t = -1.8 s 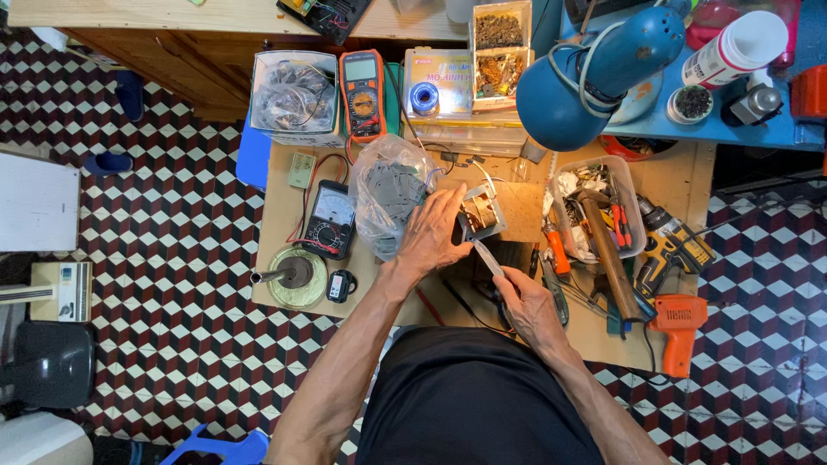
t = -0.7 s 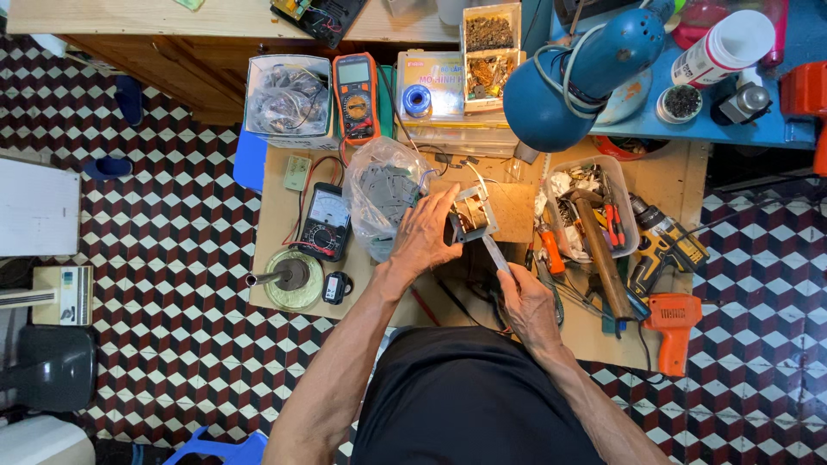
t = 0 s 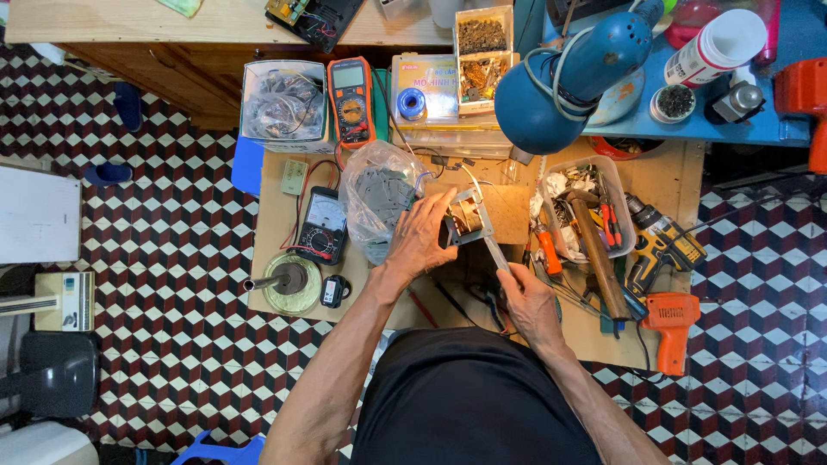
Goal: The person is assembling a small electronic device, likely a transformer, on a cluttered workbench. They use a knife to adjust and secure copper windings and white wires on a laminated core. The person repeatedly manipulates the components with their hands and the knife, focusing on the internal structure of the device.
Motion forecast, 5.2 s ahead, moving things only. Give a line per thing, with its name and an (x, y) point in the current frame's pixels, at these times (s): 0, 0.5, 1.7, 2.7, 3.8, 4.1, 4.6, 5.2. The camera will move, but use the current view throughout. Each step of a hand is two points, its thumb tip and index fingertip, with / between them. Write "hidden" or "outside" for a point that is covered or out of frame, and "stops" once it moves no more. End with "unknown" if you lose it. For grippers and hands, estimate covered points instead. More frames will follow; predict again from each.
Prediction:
flat steel knife: (496, 253) (499, 247) (482, 218) (493, 214) (537, 201) (545, 204) (469, 229) (510, 223)
left hand: (453, 251)/(450, 188) (451, 252)/(453, 193) (464, 246)/(458, 191) (449, 251)/(447, 189) (368, 240)/(366, 225) (355, 246)/(345, 206) (387, 236)/(371, 195) (449, 250)/(442, 196)
right hand: (502, 272)/(498, 273) (503, 266)/(498, 267) (492, 240)/(491, 246) (484, 234)/(493, 240) (510, 218)/(530, 217) (525, 224)/(533, 228) (453, 250)/(460, 254) (493, 238)/(497, 244)

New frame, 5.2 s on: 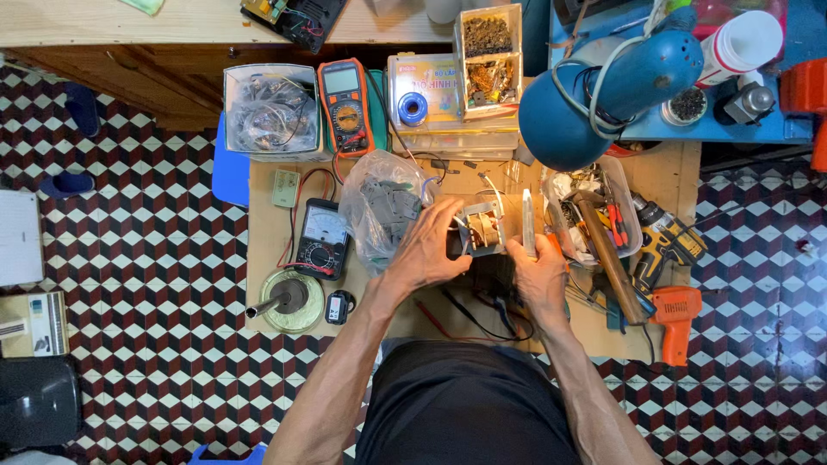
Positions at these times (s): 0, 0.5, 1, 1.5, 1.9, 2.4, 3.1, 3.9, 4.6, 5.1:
small transformer with copper windings and white wires: (481, 229) (484, 223) (475, 209) stops
flat steel knife: (529, 223) (558, 186) (535, 199) (509, 205) (510, 204) (505, 206) (505, 204) (496, 198) stops
left hand: (466, 256)/(456, 199) (508, 250)/(454, 218) (449, 234)/(474, 182) (459, 233)/(475, 185) stops
right hand: (511, 241)/(514, 245) (555, 199)/(545, 203) (552, 206)/(544, 214) (524, 213)/(525, 215) (526, 214)/(524, 220) (518, 216)/(516, 233) (514, 213)/(505, 205) (501, 205)/(488, 205) stops

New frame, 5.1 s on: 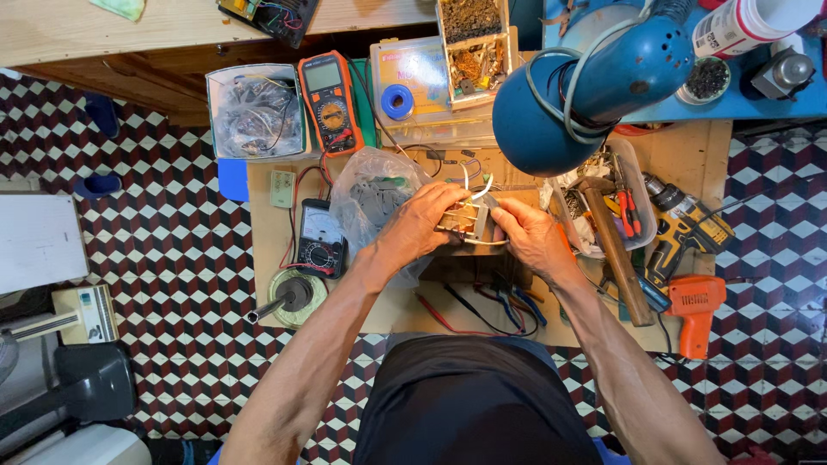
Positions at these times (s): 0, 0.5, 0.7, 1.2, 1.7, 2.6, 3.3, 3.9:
flat steel knife: (492, 204) (493, 203) (492, 202) (492, 206) (492, 206) (483, 250) (488, 244) (499, 213)
left hand: (448, 237)/(466, 193) (445, 237)/(467, 194) (446, 237)/(466, 193) (446, 238)/(466, 193) (448, 239)/(465, 194) (453, 240)/(464, 194) (465, 242)/(455, 189) (449, 244)/(440, 215)
right hand: (496, 210)/(484, 209) (494, 208)/(486, 212) (497, 209)/(486, 213) (495, 212)/(484, 214) (496, 215)/(485, 207) (496, 248)/(491, 262) (506, 245)/(494, 265) (486, 230)/(491, 209)

